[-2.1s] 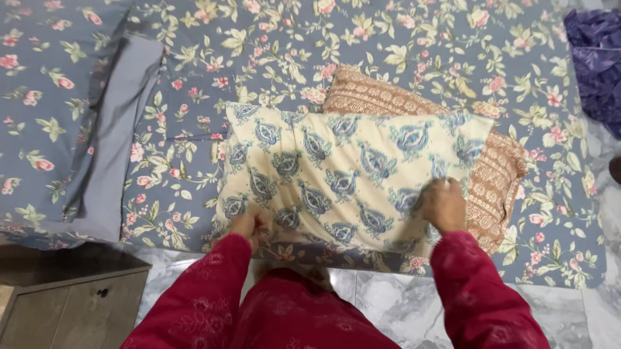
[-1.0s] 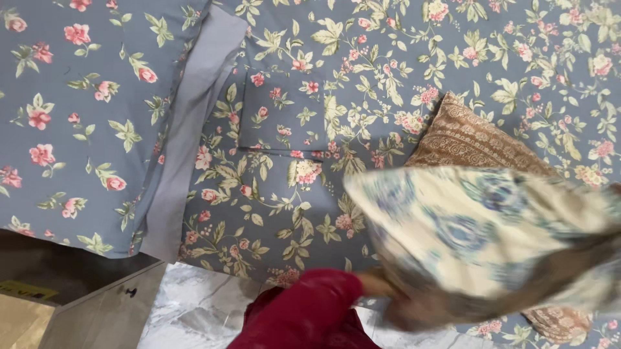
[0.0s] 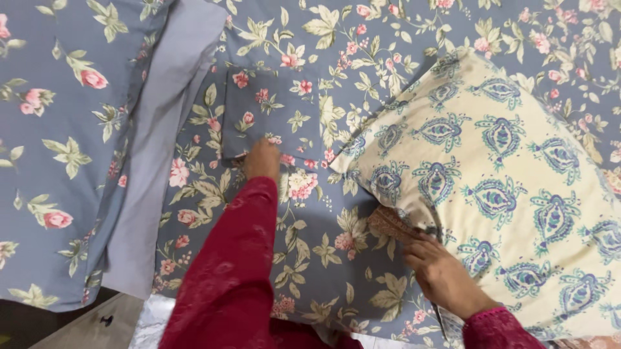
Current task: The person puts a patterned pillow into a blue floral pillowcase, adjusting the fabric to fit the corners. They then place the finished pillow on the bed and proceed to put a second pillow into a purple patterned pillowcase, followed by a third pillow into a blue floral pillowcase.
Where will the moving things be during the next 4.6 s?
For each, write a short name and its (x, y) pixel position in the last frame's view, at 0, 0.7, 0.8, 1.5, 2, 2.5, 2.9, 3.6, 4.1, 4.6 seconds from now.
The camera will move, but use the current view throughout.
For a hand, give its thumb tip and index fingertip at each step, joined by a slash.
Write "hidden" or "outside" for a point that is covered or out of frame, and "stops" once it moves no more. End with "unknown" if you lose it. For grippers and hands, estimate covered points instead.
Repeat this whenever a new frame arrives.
blue floral pillowcase: (274, 114) (369, 265) (427, 291) outside outside outside outside outside (162, 290) (207, 280)
left hand: (270, 146)/(269, 146) (286, 256)/(279, 237) (319, 279)/(305, 257) outside outside outside outside outside unknown
right hand: (416, 265)/(403, 256) (459, 283)/(465, 229) (487, 317)/(501, 250) outside outside outside outside outside outside (321, 320)/(314, 294)

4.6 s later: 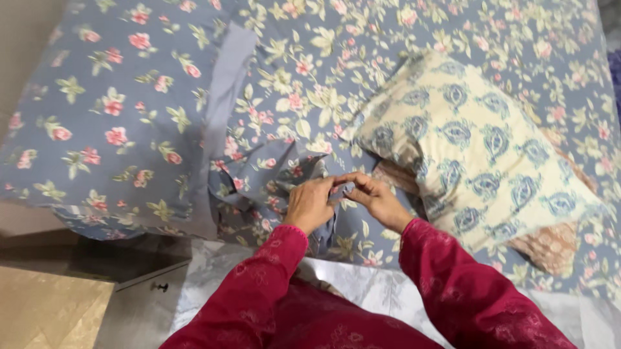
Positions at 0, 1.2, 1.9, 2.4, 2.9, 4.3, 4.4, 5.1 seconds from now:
cream pillow with blue paisley print: (471, 155) (471, 155) (477, 111) (444, 202) (425, 248) (439, 253) stops
blue floral pillowcase: (272, 184) (271, 192) (288, 179) (285, 180) (281, 183) (327, 138) (331, 134) (346, 136)
left hand: (336, 198)/(332, 182) (327, 184)/(329, 172) (349, 182)/(348, 179) (343, 151)/(360, 155) (274, 155)/(291, 158) (369, 144)/(354, 119) (365, 140)/(356, 129) (357, 121)/(339, 100)
right hand: (349, 194)/(342, 184) (434, 199)/(442, 190) (477, 124)/(473, 111) (587, 257)/(552, 189) (423, 150)/(435, 118) (422, 93)/(407, 86) (432, 90)/(413, 85) (419, 89)/(418, 81)

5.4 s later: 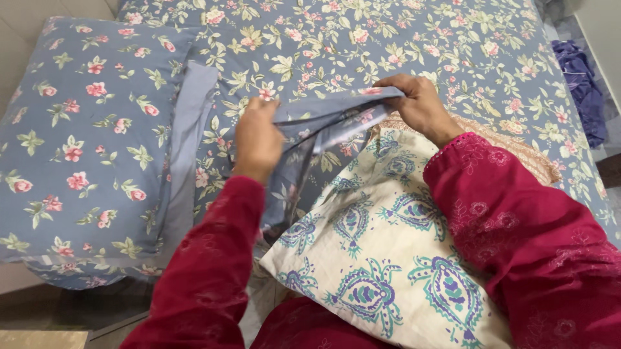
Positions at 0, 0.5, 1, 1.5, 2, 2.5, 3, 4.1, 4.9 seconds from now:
cream pillow with blue paisley print: (403, 247) (428, 241) (462, 204) (464, 233) (398, 245) stops
blue floral pillowcase: (296, 145) (270, 194) (295, 177) (293, 207) (283, 140) (295, 129) (300, 137) (306, 150) (332, 140)
left hand: (270, 126)/(278, 105) (291, 288)/(308, 230) (361, 150)/(362, 144) (332, 164)/(337, 131) (314, 41)/outside (193, 98)/(193, 88) (193, 118)/(199, 102) (218, 146)/(227, 145) (250, 162)/(260, 157)
right hand: (384, 100)/(375, 88) (449, 161)/(450, 136) (440, 178)/(444, 129) (374, 225)/(396, 176) (312, 90)/(316, 75) (371, 63)/(364, 59) (404, 98)/(398, 87) (379, 117)/(376, 108) (406, 83)/(406, 75)

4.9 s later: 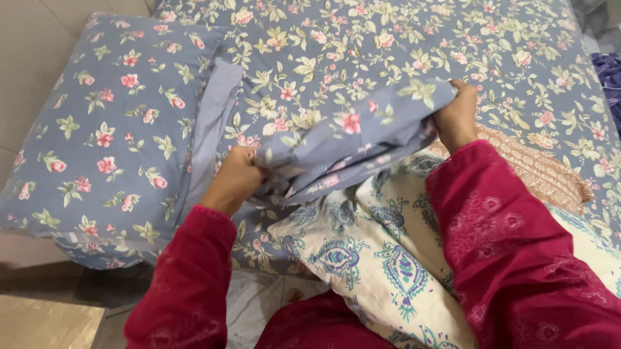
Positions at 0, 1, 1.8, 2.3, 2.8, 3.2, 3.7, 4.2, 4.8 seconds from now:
blue floral pillowcase: (349, 145) (324, 140) (318, 140) (308, 150) (315, 148) (336, 151) (326, 155) (327, 142) (365, 123)
left hand: (269, 162)/(279, 158) (249, 156)/(244, 151) (240, 148)/(248, 138) (223, 159)/(233, 150) (227, 170)/(235, 160) (263, 183)/(267, 172) (250, 176)/(260, 168) (248, 170)/(250, 154) (329, 163)/(316, 101)
right hand: (427, 93)/(427, 86) (403, 110)/(408, 98) (409, 111)/(422, 102) (398, 116)/(400, 108) (396, 122)/(394, 115) (414, 93)/(414, 90) (409, 106)/(413, 101) (407, 81)/(398, 77) (407, 98)/(403, 94)

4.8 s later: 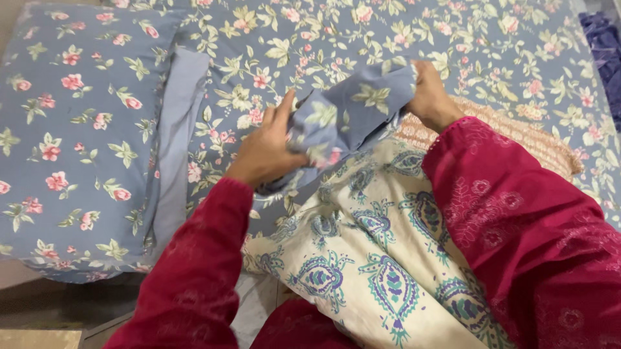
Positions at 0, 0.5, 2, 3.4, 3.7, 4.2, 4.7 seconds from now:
cream pillow with blue paisley print: (403, 247) (403, 247) (396, 257) (414, 267) (423, 265) (412, 276) (447, 219)
blue floral pillowcase: (344, 116) (393, 105) (327, 78) (362, 142) (410, 145) (359, 147) (349, 116)
left hand: (308, 165)/(288, 95) (324, 165)/(315, 107) (313, 75)/(301, 57) (340, 202)/(339, 185) (361, 191)/(355, 168) (328, 217)/(329, 214) (296, 160)/(289, 151)
right hand: (389, 84)/(385, 79) (487, 46)/(462, 47) (384, 175)/(374, 128) (418, 150)/(404, 125) (481, 183)/(479, 183) (435, 204)/(428, 175) (304, 242)/(273, 219)

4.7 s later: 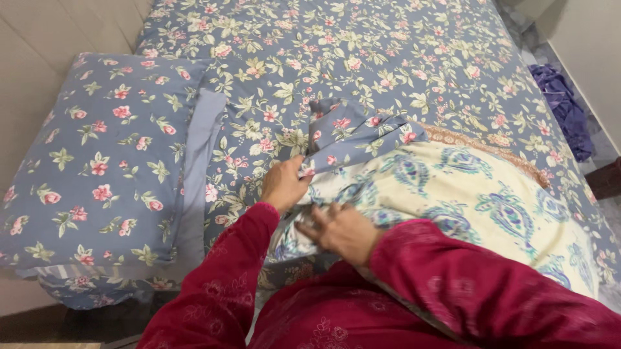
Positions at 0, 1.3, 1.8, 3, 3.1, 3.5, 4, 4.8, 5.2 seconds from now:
cream pillow with blue paisley print: (441, 213) (440, 228) (475, 248) (464, 245) (463, 245) (458, 249) (456, 252) (444, 237) (437, 233)
blue floral pillowcase: (354, 136) (334, 179) (337, 190) (359, 220) (357, 221) (356, 203) (364, 190) (354, 179) (346, 183)
left hand: (312, 173)/(306, 166) (330, 151)/(321, 141) (364, 198)/(366, 185) (328, 227)/(322, 229) (332, 221)/(321, 223) (343, 195)/(340, 196) (328, 215)/(318, 200) (328, 210)/(325, 203) (318, 199)/(316, 198)
right hand: (322, 240)/(296, 220) (379, 142)/(352, 126) (348, 204)/(329, 188) (355, 208)/(348, 196) (351, 212)/(346, 195) (380, 197)/(378, 177) (423, 178)/(395, 174) (374, 179)/(370, 175) (357, 179)/(349, 173)

